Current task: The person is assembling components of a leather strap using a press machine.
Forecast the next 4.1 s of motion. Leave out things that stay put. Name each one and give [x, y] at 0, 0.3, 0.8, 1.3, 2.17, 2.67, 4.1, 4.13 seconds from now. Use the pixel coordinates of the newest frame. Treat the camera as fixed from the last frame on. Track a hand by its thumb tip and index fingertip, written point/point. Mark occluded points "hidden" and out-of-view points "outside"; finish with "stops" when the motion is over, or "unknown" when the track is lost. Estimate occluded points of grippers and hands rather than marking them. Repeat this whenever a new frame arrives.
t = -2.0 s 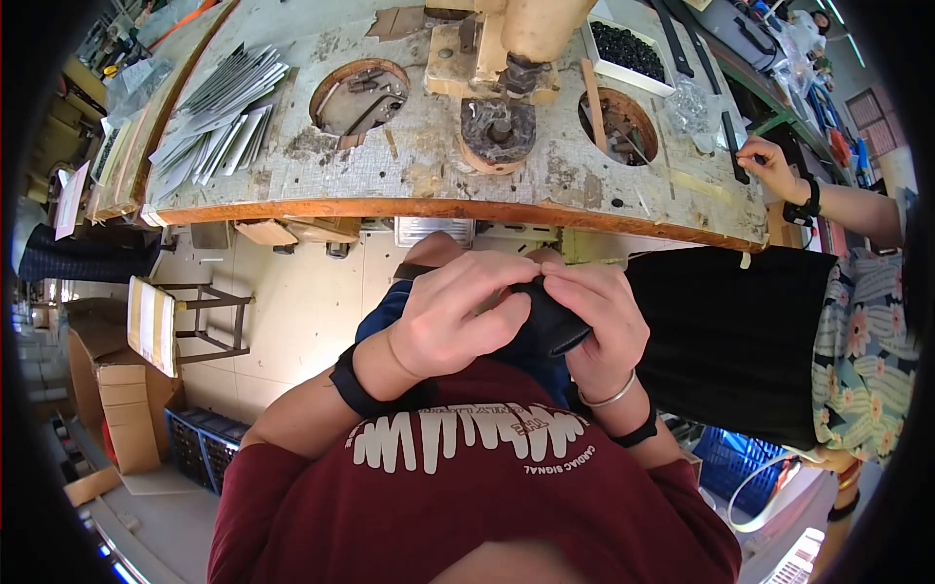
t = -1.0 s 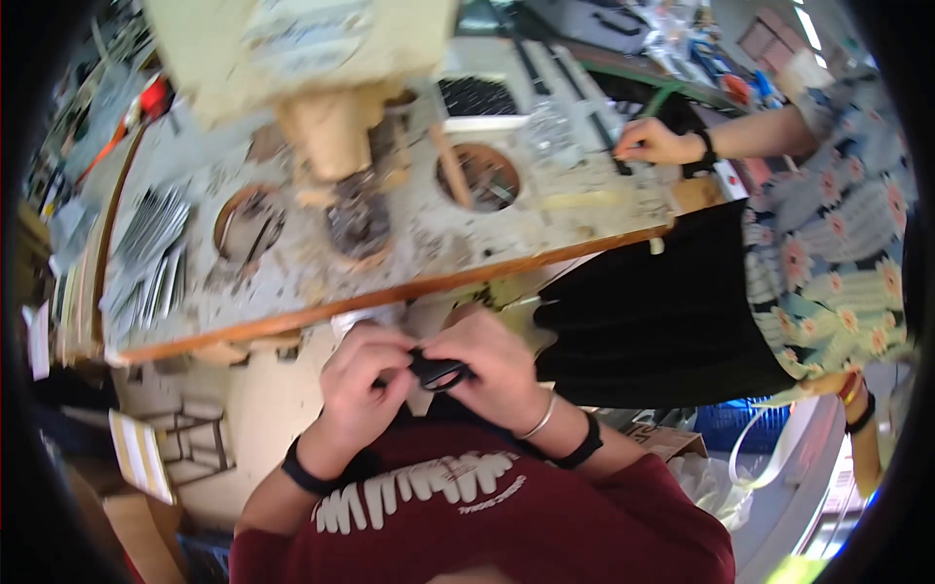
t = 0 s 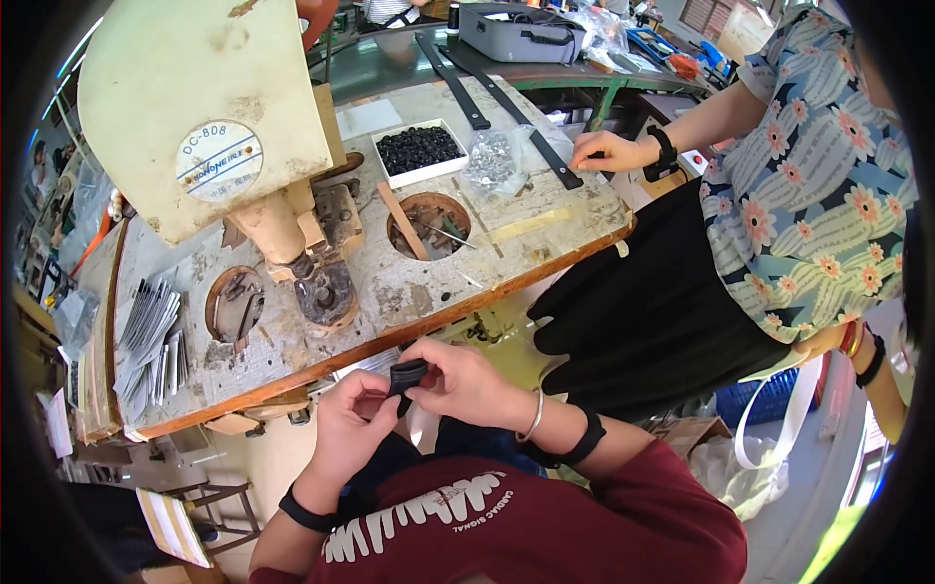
black leather strap: [408, 377] [400, 393] [389, 393] [385, 385] [384, 387] [378, 389] [339, 308] [340, 307]
left hand: [399, 407]/[388, 395] [390, 409]/[378, 402] [381, 376]/[380, 371] [380, 379]/[379, 363] [380, 379]/[377, 371] [377, 376]/[373, 370] [332, 323]/[322, 294] [334, 323]/[323, 294]
right hand: [411, 395]/[406, 367] [405, 405]/[402, 383] [397, 376]/[396, 363] [393, 369]/[400, 358] [390, 370]/[402, 360] [384, 367]/[390, 357] [331, 289]/[350, 296] [331, 290]/[349, 296]

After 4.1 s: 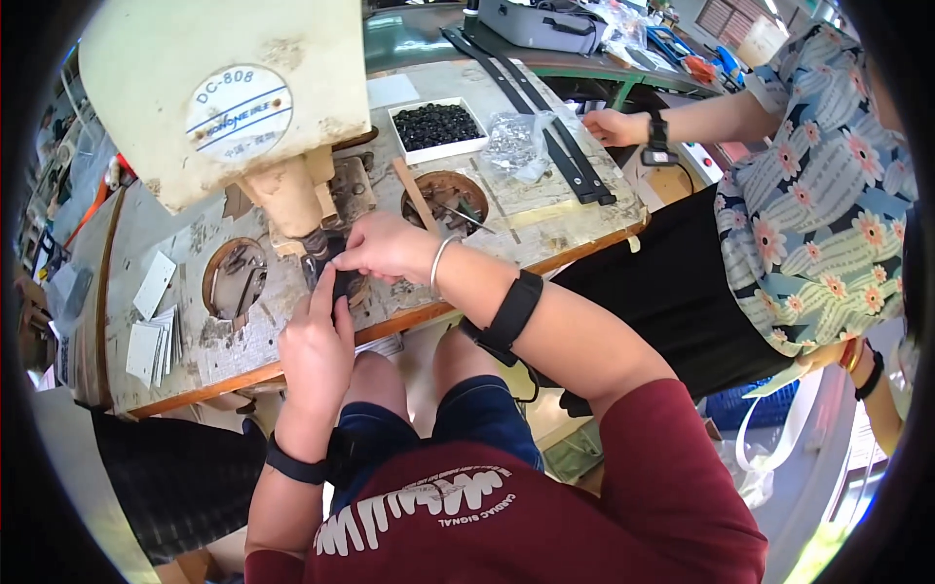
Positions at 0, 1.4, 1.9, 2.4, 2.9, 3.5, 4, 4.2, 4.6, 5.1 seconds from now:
black leather strap: [346, 283] [336, 315] [341, 317] [333, 322] [335, 323] [331, 323] [323, 333] [335, 332] [343, 338] [354, 314]
left hand: [340, 301]/[329, 270] [351, 347]/[314, 280] [356, 356]/[310, 279] [346, 351]/[303, 272] [349, 351]/[307, 274] [345, 350]/[304, 272] [342, 353]/[303, 274] [340, 352]/[300, 274] [352, 349]/[306, 272] [364, 341]/[320, 263]
right hand: [337, 265]/[356, 272] [435, 140]/[432, 142] [440, 120]/[430, 115] [582, 190]/[581, 190] [569, 207]/[573, 194] [420, 396]/[400, 362] [364, 387]/[356, 375] [480, 338]/[476, 334] [596, 193]/[600, 184] [394, 249]/[386, 236]

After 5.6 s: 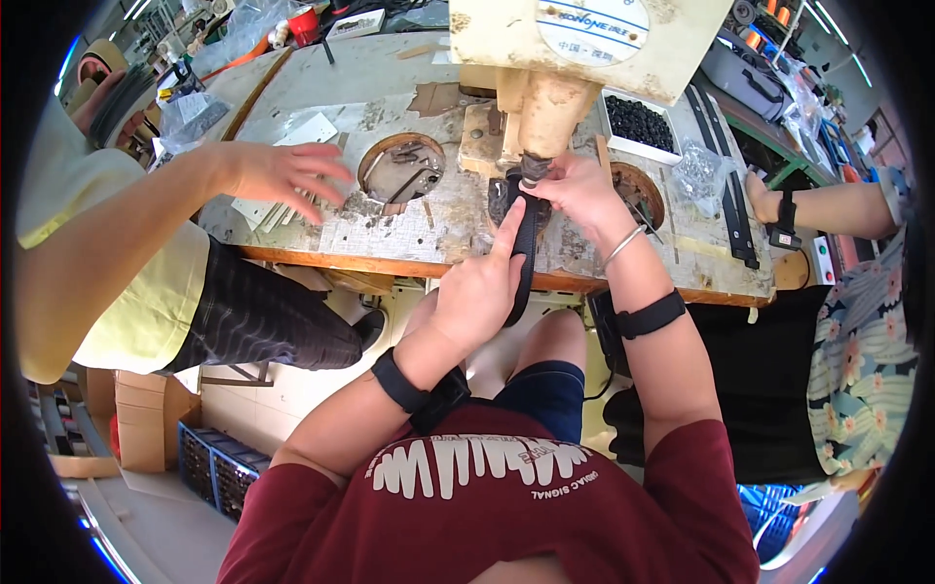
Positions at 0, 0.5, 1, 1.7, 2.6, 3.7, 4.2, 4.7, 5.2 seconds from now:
left hand: [516, 270]/[508, 203] [516, 269]/[500, 215] [508, 256]/[503, 209] [494, 217]/[500, 194] [526, 235]/[525, 187] [518, 233]/[514, 184] stops
right hand: [521, 184]/[527, 174] [529, 183]/[534, 175] [523, 178]/[530, 171] [504, 176]/[515, 169] [679, 296]/[670, 291] [657, 301]/[643, 299] [531, 176]/[531, 171] [530, 176]/[529, 174] [535, 170]/[534, 167]

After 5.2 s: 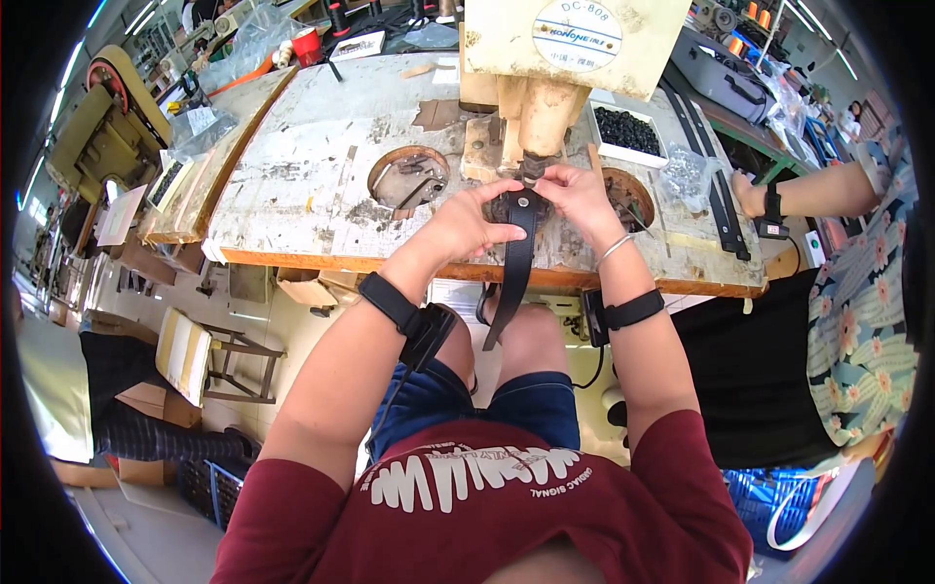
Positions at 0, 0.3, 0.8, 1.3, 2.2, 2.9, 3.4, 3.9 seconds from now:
black leather strap: [516, 267] [516, 272] [522, 312] [522, 321] [502, 323] [471, 269] [465, 272] [500, 300]
left hand: [523, 238]/[517, 190] [520, 250]/[515, 194] [525, 283]/[530, 279] [535, 273]/[549, 269] [502, 322]/[509, 326] [452, 273]/[445, 279] [473, 274]/[476, 275] [486, 294]/[488, 298]
right hand: [536, 179]/[535, 177] [536, 175]/[533, 169] [556, 237]/[550, 236] [544, 232]/[538, 226] [555, 203]/[535, 198] [588, 264]/[575, 267] [566, 188]/[550, 184] [517, 299]/[510, 299]

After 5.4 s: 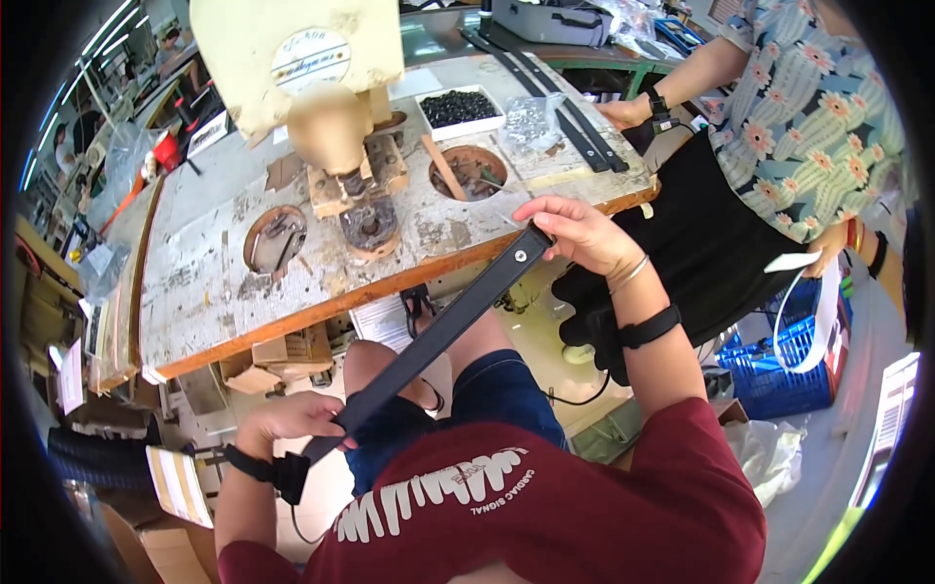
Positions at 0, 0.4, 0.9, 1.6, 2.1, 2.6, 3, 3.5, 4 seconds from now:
black leather strap: [424, 347] [484, 344] [496, 322] [515, 323] [519, 330] [513, 364] [470, 295] [458, 400] [426, 396]
left hand: [342, 434]/[352, 431] [452, 397]/[468, 371] [499, 305]/[511, 309] [506, 322]/[521, 325] [509, 339]/[521, 339] [503, 373]/[501, 385] [473, 299]/[477, 267] [421, 429]/[436, 435] [411, 413]/[429, 407]
right hand: [537, 218]/[518, 216] [579, 234]/[563, 217] [626, 194]/[627, 185] [597, 185]/[606, 160] [590, 182]/[596, 167] [581, 242]/[566, 236] [546, 252]/[530, 252] [593, 161]/[609, 142] [481, 109]/[483, 106]

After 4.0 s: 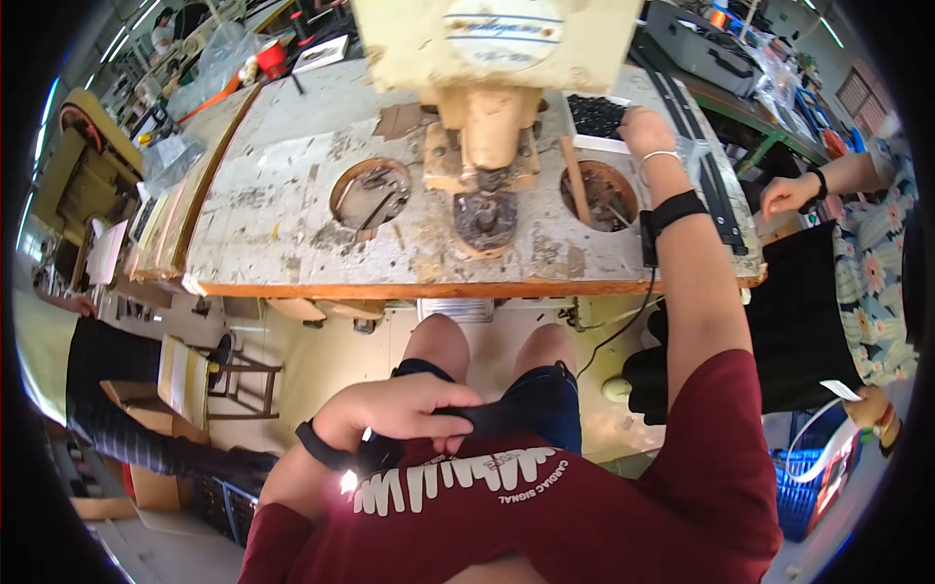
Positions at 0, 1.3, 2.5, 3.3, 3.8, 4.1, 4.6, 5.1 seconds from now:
black leather strap: [485, 418] [495, 337] [536, 387] [531, 356] [515, 297] [477, 283] [477, 311] [479, 305]
silver metal rivet: hidden hidden hidden hidden hidden [494, 245] [499, 263] [504, 261]
left hand: [464, 432]/[482, 428] [491, 326]/[487, 337] [520, 390]/[527, 387] [526, 336]/[534, 322] [512, 261]/[513, 271] [495, 238]/[499, 252] [483, 263]/[500, 266] [489, 259]/[501, 263]
right hand: [628, 125]/[630, 123] [497, 213]/[498, 206] [679, 178]/[677, 178] [660, 167]/[665, 169] [531, 270]/[543, 263] [509, 250]/[510, 230] [503, 272]/[506, 254] [506, 271]/[511, 253]

